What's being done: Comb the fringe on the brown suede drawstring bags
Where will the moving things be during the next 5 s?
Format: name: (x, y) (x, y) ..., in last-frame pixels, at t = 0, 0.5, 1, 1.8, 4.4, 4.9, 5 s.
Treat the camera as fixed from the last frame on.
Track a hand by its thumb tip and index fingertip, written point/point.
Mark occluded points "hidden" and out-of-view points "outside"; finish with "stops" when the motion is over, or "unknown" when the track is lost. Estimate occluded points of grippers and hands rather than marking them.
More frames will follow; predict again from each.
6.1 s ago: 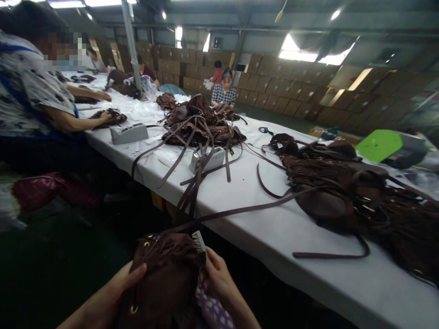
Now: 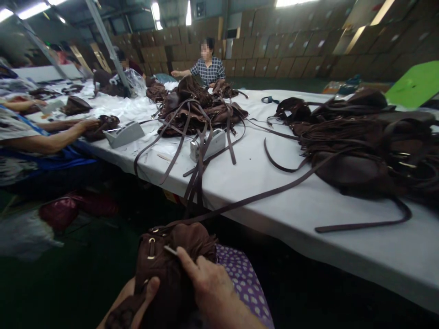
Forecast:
brown suede fringed drawstring bag: (173, 272) (184, 271) (179, 272) hidden hidden (154, 278) (153, 277)
small grey comb: (172, 251) (212, 238) (203, 239) (265, 234) (244, 235) (222, 242) (183, 269)
left hand: (158, 279)/(154, 274) (165, 277)/(168, 274) (164, 267)/(160, 267) unknown
right hand: (200, 275)/(183, 248) (234, 259)/(215, 237) (216, 261)/(210, 233) (270, 257)/(267, 233) (241, 249)/(238, 238) (239, 268)/(228, 243) (218, 284)/(204, 257)

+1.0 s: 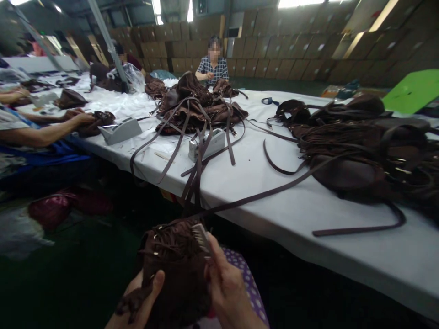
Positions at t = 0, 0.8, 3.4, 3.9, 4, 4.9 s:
brown suede fringed drawstring bag: (177, 274) hidden hidden (151, 280) (150, 279) (165, 278)
small grey comb: (202, 241) (265, 236) (244, 238) (221, 244) (181, 271) (217, 236)
right hand: (215, 264)/(210, 235) (269, 260)/(266, 235) (241, 252)/(237, 240) (238, 271)/(227, 245) (216, 287)/(202, 259) (230, 264)/(222, 241)

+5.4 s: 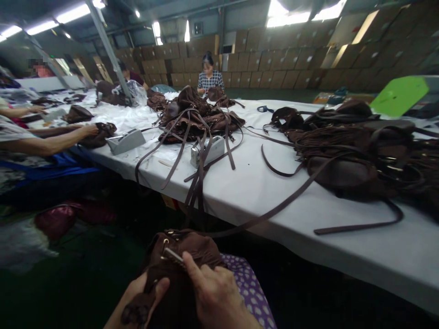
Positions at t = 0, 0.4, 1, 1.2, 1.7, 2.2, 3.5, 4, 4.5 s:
brown suede fringed drawstring bag: (178, 276) (173, 276) (162, 277) (162, 279) (179, 265) (170, 256) (184, 272) (188, 278) (186, 280)
small grey comb: (175, 256) (215, 243) (222, 252) (212, 258) (218, 248) (215, 220) (236, 240) (210, 247) (180, 255)
left hand: (170, 276)/(167, 270) (150, 263)/(149, 262) (138, 251)/(142, 252) (145, 248)/(148, 247) (148, 284)/(158, 265) (140, 255)/(149, 241) (152, 253)/(165, 258) (163, 267)/(167, 267) unknown
right hand: (202, 279)/(187, 249) (229, 266)/(219, 244) (222, 263)/(223, 251) (205, 273)/(208, 254) (206, 264)/(206, 251) (203, 233)/(207, 221) (241, 252)/(238, 234) (235, 266)/(217, 244) (206, 282)/(195, 251)

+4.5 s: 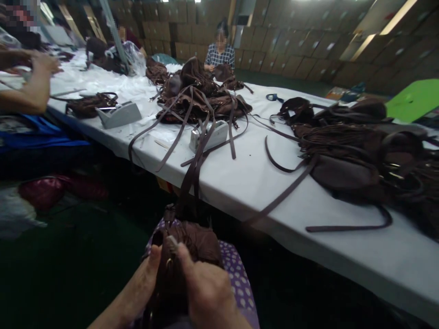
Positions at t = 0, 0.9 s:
small grey comb: (174, 243) (215, 233)
right hand: (198, 271)/(189, 241) (235, 258)/(223, 236)

